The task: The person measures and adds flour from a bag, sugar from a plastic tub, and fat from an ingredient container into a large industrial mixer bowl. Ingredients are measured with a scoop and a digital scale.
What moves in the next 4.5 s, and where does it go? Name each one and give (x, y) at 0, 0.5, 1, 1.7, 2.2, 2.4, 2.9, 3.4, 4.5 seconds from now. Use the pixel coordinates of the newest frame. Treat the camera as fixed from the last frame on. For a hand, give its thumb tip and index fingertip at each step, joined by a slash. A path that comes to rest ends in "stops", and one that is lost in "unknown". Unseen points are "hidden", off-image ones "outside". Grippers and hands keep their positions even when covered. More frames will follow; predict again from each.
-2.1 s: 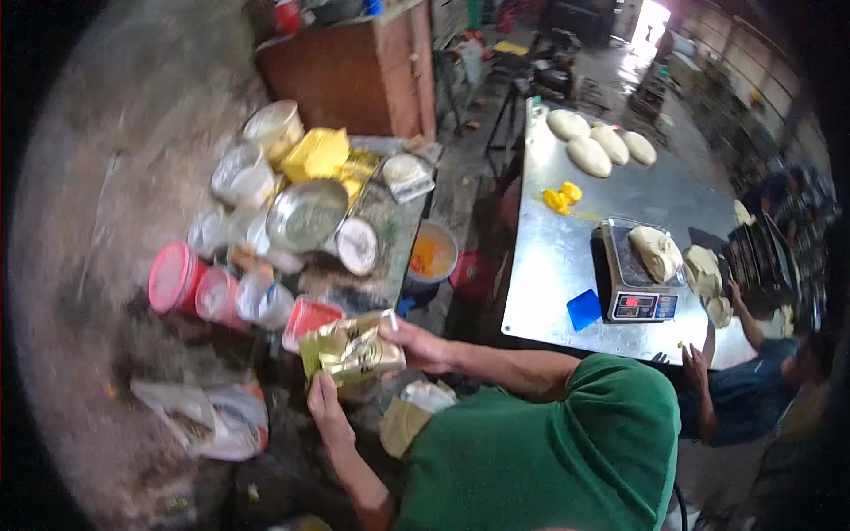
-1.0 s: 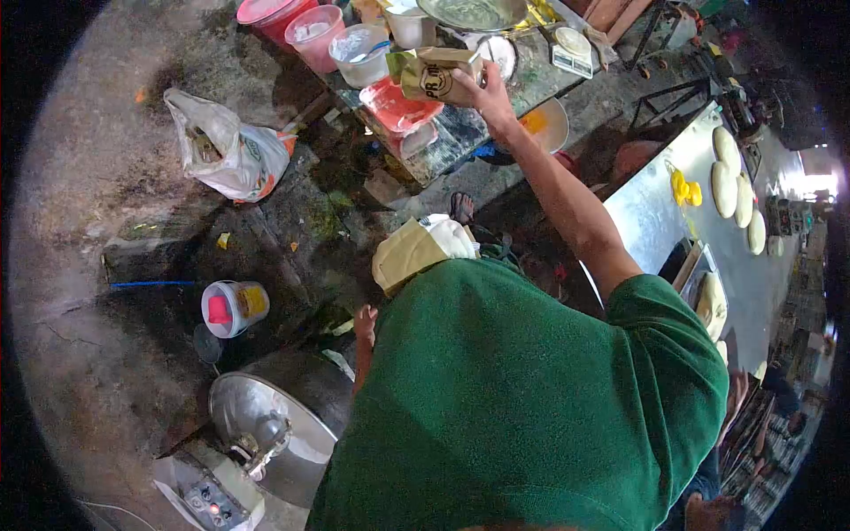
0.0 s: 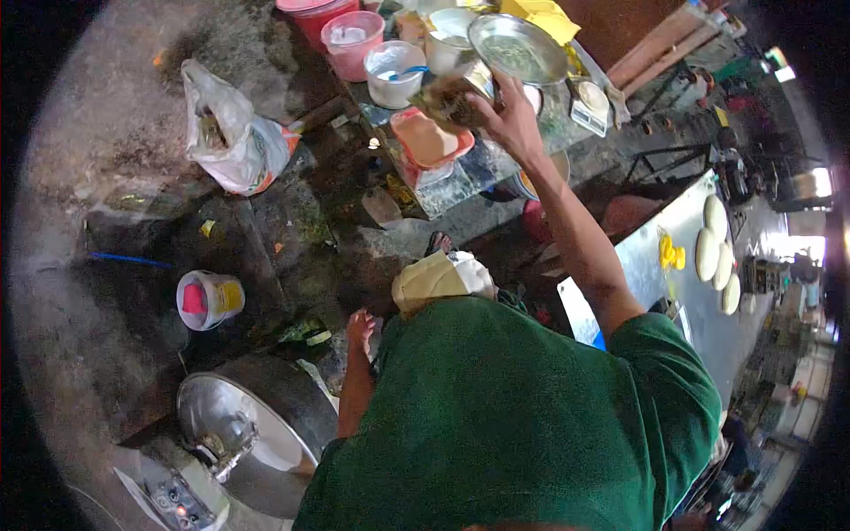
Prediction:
gold foil Prime pouch: (454, 96) (482, 99) (432, 63) (205, 100) (205, 112) hidden hidden hidden hidden
left hand: (361, 310)/(366, 309) (356, 291)/(363, 292) (340, 145)/(337, 137) (212, 110)/(201, 117) (214, 126)/(209, 121) (226, 139)/(221, 143) (277, 151)/(280, 143) (381, 284)/(382, 281) (531, 367)/(527, 364)
right hand: (474, 99)/(494, 72) (500, 109)/(519, 93) (462, 68)/(473, 71) (303, 103)/(305, 108) (331, 147)/(341, 147) (334, 158)/(348, 157) (350, 193)/(365, 189) (456, 416)/(451, 414) (466, 470)/(467, 471)

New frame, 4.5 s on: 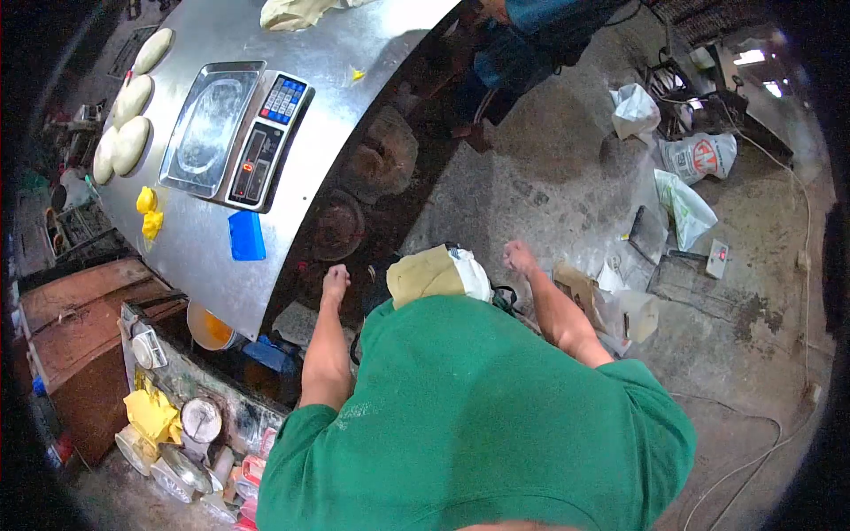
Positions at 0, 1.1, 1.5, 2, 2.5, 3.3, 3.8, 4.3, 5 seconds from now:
left hand: (344, 267)/(345, 266) (470, 258)/(466, 257) (553, 252)/(549, 252) (550, 197)/(545, 195) (541, 193)/(536, 178) (534, 182)/(535, 166) (534, 176)/(537, 163) (533, 170)/(535, 158) (529, 176)/(527, 170)
right hand: (505, 252)/(505, 254) (490, 126)/(490, 126) (512, 137)/(514, 137) (441, 133)/(444, 136) (445, 152)/(446, 155) (425, 93)/(427, 92) (422, 84)/(421, 80) (423, 83)/(421, 79) (438, 40)/(438, 39)

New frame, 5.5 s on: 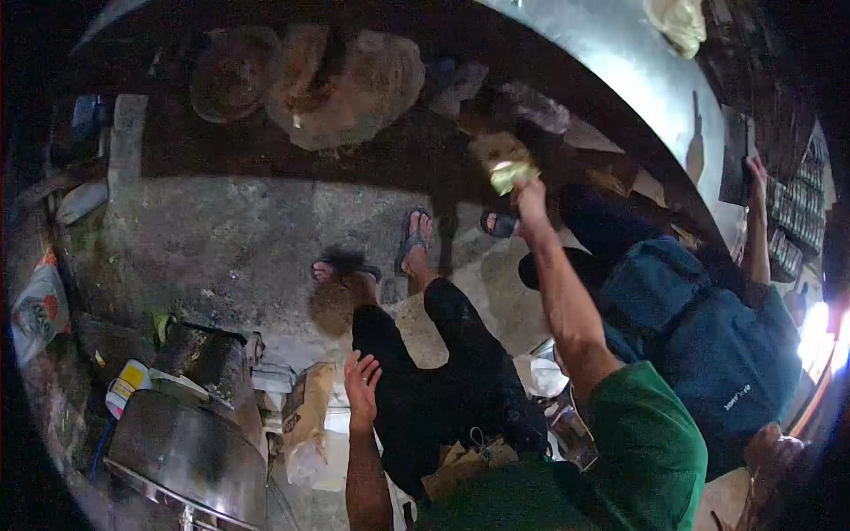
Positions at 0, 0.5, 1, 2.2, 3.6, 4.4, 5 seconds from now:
gold foil pouch: (505, 162) (306, 414) (53, 382) hidden hidden hidden hidden
left hand: (354, 365)/(358, 352) (295, 436)/(296, 423) (240, 432)/(240, 423) unknown
right hand: (515, 177)/(511, 181) (318, 432)/(317, 415) unknown

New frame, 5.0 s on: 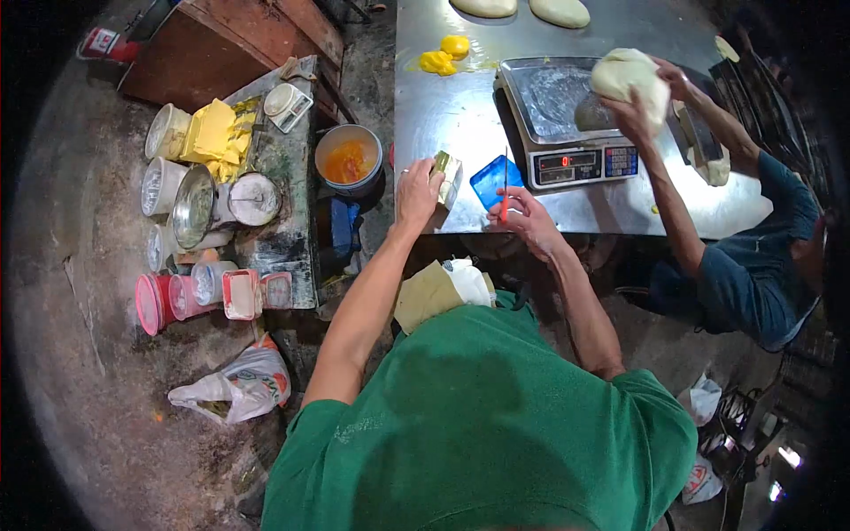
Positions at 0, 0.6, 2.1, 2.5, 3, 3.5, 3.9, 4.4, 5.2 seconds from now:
gold foil pouch: (445, 178) (434, 193) (434, 195) (415, 213) (330, 319) (295, 383) (293, 381) (282, 374) (245, 363)
red-handled scissors: (506, 198) (473, 203) (480, 175) stops
left hand: (442, 174)/(436, 162) (426, 186)/(426, 182) (428, 194)/(415, 183) (400, 219)/(393, 216) (312, 335)/(309, 334) (277, 410)/(275, 409) (273, 404)/(269, 402) (260, 388)/(256, 387) (214, 386)/(213, 385)
right hand: (503, 215)/(498, 196) (479, 207)/(469, 185) (495, 193)/(492, 174) (468, 188)/(466, 175) (320, 320)/(315, 309) (291, 391)/(279, 397) (278, 389)/(272, 398) (266, 372)/(261, 375) (206, 362)/(197, 353)

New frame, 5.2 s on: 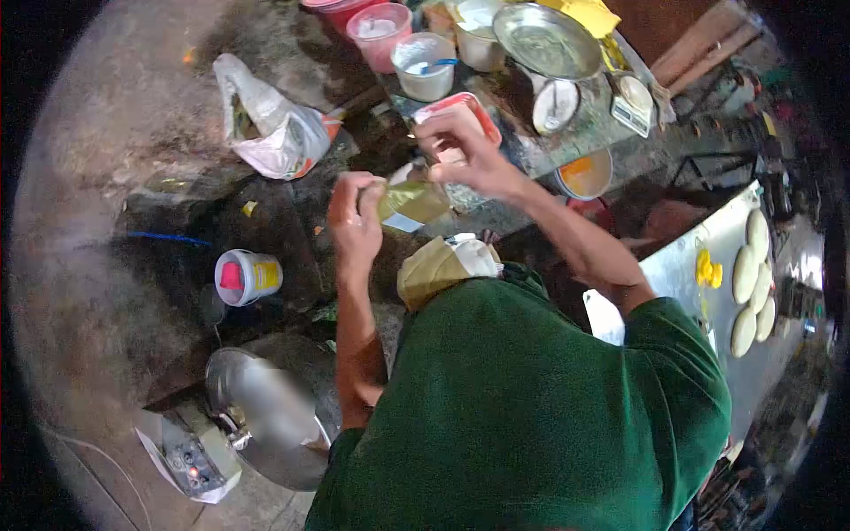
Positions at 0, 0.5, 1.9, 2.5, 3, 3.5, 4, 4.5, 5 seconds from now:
gold foil pouch: (413, 203) (415, 184) (416, 161) (417, 159) (420, 160) (417, 160) (418, 162) (411, 160) (403, 166)
left hand: (376, 186)/(376, 182) (431, 122)/(418, 125) (441, 107)/(415, 96) (442, 110)/(427, 99) (454, 118)/(438, 106) (444, 116)/(430, 94) (436, 115)/(430, 102) (427, 112)/(425, 98) (419, 118)/(417, 104)
right hand: (432, 172)/(423, 139) (442, 153)/(427, 151) (447, 138)/(426, 141) (458, 142)/(428, 143) (458, 143)/(430, 146) (459, 144)/(429, 142) (464, 145)/(436, 146) (457, 143)/(430, 144) (456, 150)/(424, 154)

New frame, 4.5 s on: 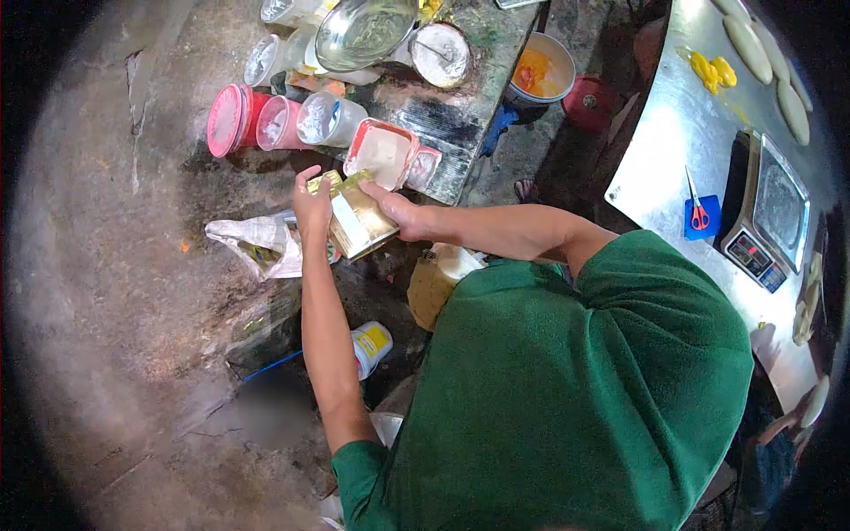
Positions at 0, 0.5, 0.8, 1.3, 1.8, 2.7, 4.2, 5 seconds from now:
gold foil pouch: (356, 215) (356, 222) (357, 223) (356, 214) (353, 210) (358, 217) (416, 94) (416, 94)
left hand: (327, 180)/(319, 170) (331, 185)/(323, 176) (337, 187)/(328, 173) (330, 184)/(322, 170) (328, 176)/(319, 165) (321, 221)/(310, 221) (478, 317)/(484, 316) (438, 294)/(441, 292)
right hand: (362, 183)/(350, 199) (367, 188)/(353, 209) (367, 191)/(354, 207) (369, 184)/(356, 196) (367, 179)/(351, 193) (378, 205)/(375, 198) (458, 101)/(466, 103) (359, 134)/(355, 128)

